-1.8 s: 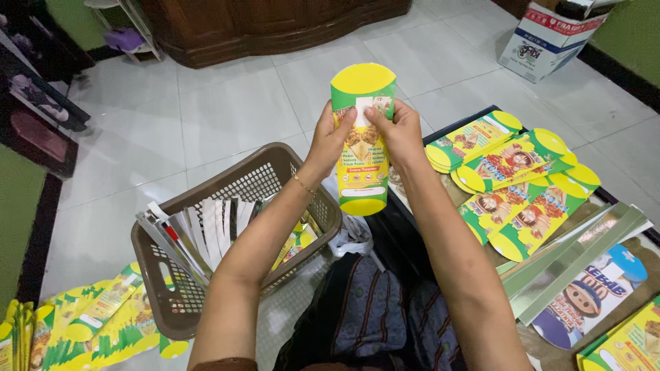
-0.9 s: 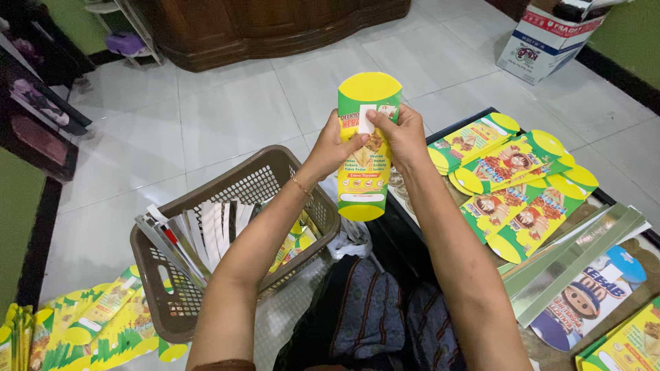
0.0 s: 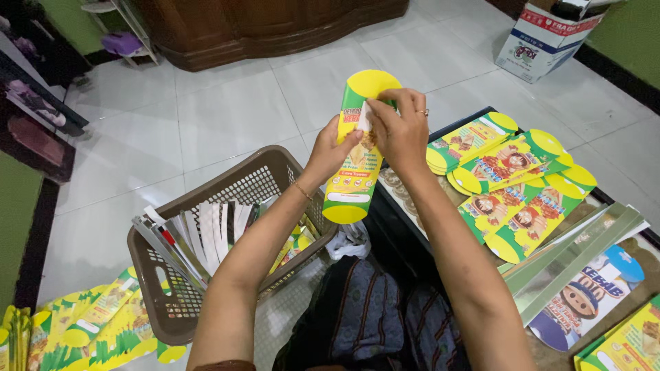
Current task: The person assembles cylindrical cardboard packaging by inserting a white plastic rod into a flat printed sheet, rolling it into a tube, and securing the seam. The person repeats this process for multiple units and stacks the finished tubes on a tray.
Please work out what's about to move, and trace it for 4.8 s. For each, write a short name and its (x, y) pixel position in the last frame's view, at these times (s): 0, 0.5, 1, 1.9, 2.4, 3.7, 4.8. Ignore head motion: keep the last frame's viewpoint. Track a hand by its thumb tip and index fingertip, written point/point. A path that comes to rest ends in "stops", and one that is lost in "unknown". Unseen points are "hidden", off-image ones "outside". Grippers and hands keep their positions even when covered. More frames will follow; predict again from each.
yellow-green kebab sleeve with white strip: (360, 147) (359, 149) (363, 150) (383, 155) (389, 162) (420, 152) (502, 157)
left hand: (360, 132)/(361, 121) (355, 126)/(361, 120) (361, 131)/(363, 123) (381, 132)/(381, 129) (390, 131)/(392, 126) (422, 133)/(418, 127) (488, 169)/(487, 152)
right hand: (371, 114)/(370, 101) (371, 118)/(371, 103) (371, 119)/(399, 81) (392, 123)/(403, 105) (401, 122)/(408, 110) (424, 147)/(430, 135) (499, 161)/(515, 143)

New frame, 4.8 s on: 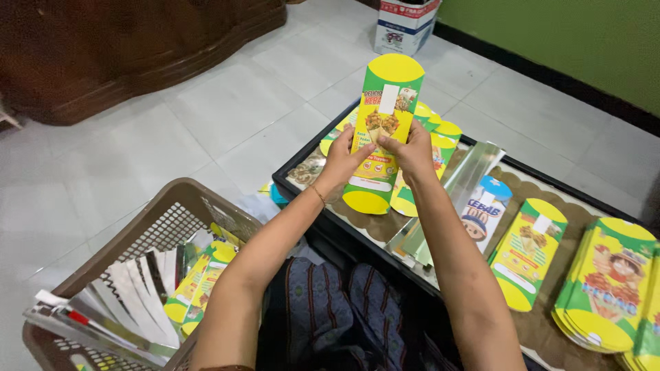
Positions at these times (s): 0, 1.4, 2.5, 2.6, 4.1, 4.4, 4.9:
yellow-green kebab sleeve with white strip: (382, 134) (448, 134) (441, 134) (444, 134) (376, 97) (365, 94) (368, 115)
left hand: (374, 147)/(370, 133) (435, 174)/(433, 153) (426, 179)/(423, 158) (426, 182)/(423, 161) (368, 159)/(365, 147) (357, 158)/(354, 153) (350, 165)/(349, 159)
right hand: (380, 138)/(388, 119) (438, 151)/(454, 131) (434, 147)/(449, 129) (436, 146)/(451, 129) (368, 141)/(375, 121) (358, 139)/(364, 118) (360, 133)/(367, 116)

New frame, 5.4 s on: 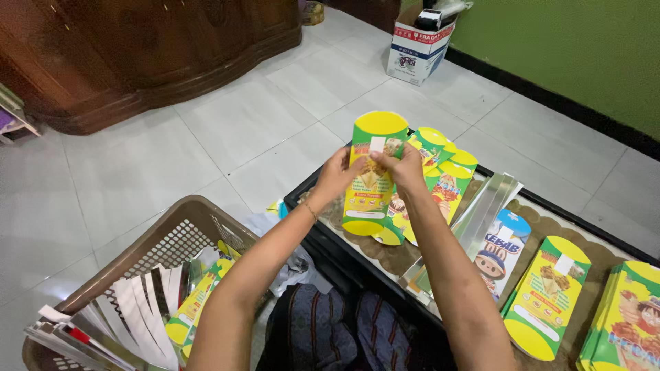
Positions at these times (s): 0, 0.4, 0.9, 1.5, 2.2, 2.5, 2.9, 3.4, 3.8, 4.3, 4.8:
yellow-green kebab sleeve with white strip: (371, 175) (362, 177) (356, 172) (355, 173) (356, 175) (360, 167) (353, 165) (357, 174) (359, 177) (360, 177) (351, 163)
left hand: (366, 160)/(362, 157) (364, 149)/(363, 148) (358, 152)/(357, 147) (357, 149)/(352, 139) (359, 150)/(332, 120) (385, 197)/(347, 147) (352, 158)/(351, 149) (353, 158)/(356, 153) (351, 152)/(361, 154) (353, 152)/(363, 152) (349, 146)/(346, 144)
right hand: (373, 153)/(379, 145) (376, 145)/(378, 139) (367, 151)/(367, 142) (361, 155)/(362, 146) (364, 140)/(365, 139) (373, 129)/(378, 126) (364, 124)/(370, 118) (371, 132)/(369, 130) (371, 136)/(374, 130) (374, 137)/(375, 131) (363, 151)/(362, 143)

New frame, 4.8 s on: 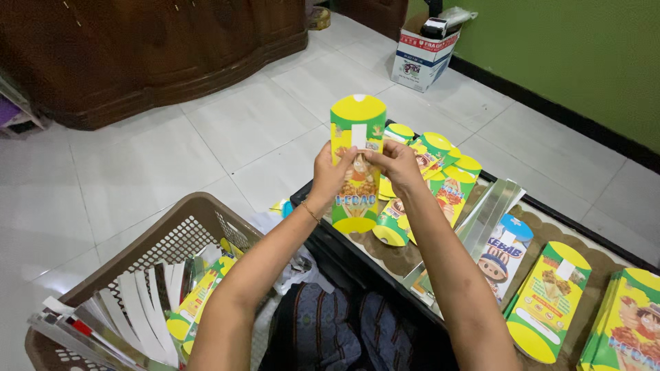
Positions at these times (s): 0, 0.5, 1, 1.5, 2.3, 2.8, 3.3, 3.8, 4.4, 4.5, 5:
yellow-green kebab sleeve with white strip: (356, 165) (352, 167) (360, 172) (368, 163) (389, 150) (420, 148) (455, 161) (541, 203) (573, 267) (576, 272) (571, 267)
left hand: (355, 149)/(352, 147) (353, 148)/(354, 148) (360, 155)/(361, 153) (368, 159)/(365, 157) (382, 164)/(381, 156) (410, 173)/(407, 164) (446, 185)/(446, 172) (521, 217)/(514, 187) (560, 274)/(565, 245) (575, 274)/(573, 258) (565, 257)/(576, 269)
right hand: (368, 154)/(367, 145) (363, 160)/(362, 156) (368, 152)/(367, 150) (375, 152)/(376, 148) (390, 157)/(392, 149) (415, 178)/(417, 166) (449, 188)/(452, 175) (550, 215)/(555, 209) (584, 266)/(604, 261) (587, 264)/(604, 259) (580, 276)/(584, 264)

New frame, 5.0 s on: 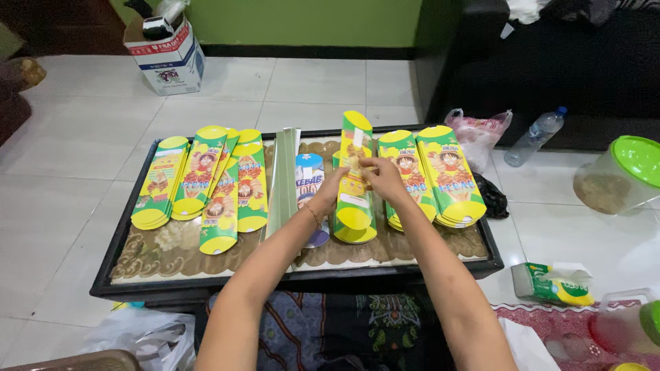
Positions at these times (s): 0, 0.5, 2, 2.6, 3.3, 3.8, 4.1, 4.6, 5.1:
yellow-green kebab sleeve with white strip: (356, 170) (314, 171) (341, 172) (317, 165) (335, 166) (343, 164) (345, 165) (348, 179) (354, 193)
yellow-green kebab sleeve with white strip: (355, 214) (351, 195) (351, 166) (361, 157) (343, 168) (347, 164) (347, 165) (349, 179) (354, 193)
left hand: (348, 166)/(361, 168) (310, 172)/(313, 164) (331, 168)/(332, 165) (310, 161)/(320, 166) (317, 160)/(346, 157) (330, 169)/(345, 162) (325, 162)/(349, 159) (338, 171)/(341, 168) (350, 189)/(335, 188)
right hand: (362, 173)/(360, 162) (340, 207)/(368, 185) (367, 168)/(358, 159) (372, 163)/(367, 151) (349, 173)/(345, 158) (355, 171)/(359, 156) (355, 171)/(358, 156) (357, 178)/(360, 172) (362, 191)/(367, 194)

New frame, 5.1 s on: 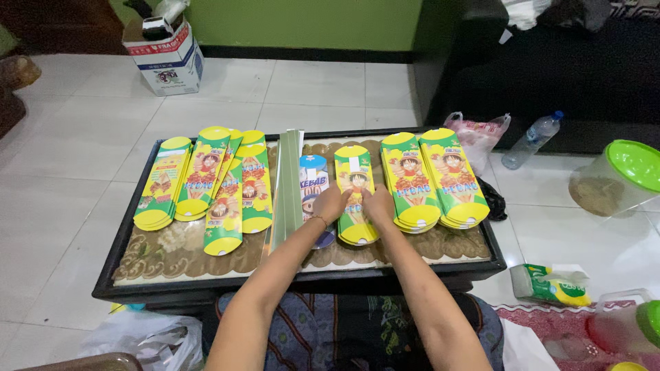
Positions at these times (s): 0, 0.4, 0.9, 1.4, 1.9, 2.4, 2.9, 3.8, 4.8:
flat yellow-green cartoon kebab sleeve: (224, 209) (224, 209) (224, 209) (224, 209) (228, 212) (226, 213) (234, 202) (312, 165) (406, 177)
left hand: (351, 191)/(336, 189) (352, 194)/(337, 197) (356, 200)/(338, 199) (346, 188)/(327, 189) (254, 192)/(232, 186) (231, 225)/(201, 221) (228, 219)/(209, 211) (307, 158)/(306, 150) (395, 183)/(394, 167)
right hand: (364, 192)/(369, 196) (361, 193)/(372, 195) (359, 194)/(369, 191) (346, 188)/(360, 180) (269, 203)/(273, 183) (236, 218)/(244, 199) (246, 203)/(248, 193) (344, 143)/(360, 115) (424, 180)/(424, 173)

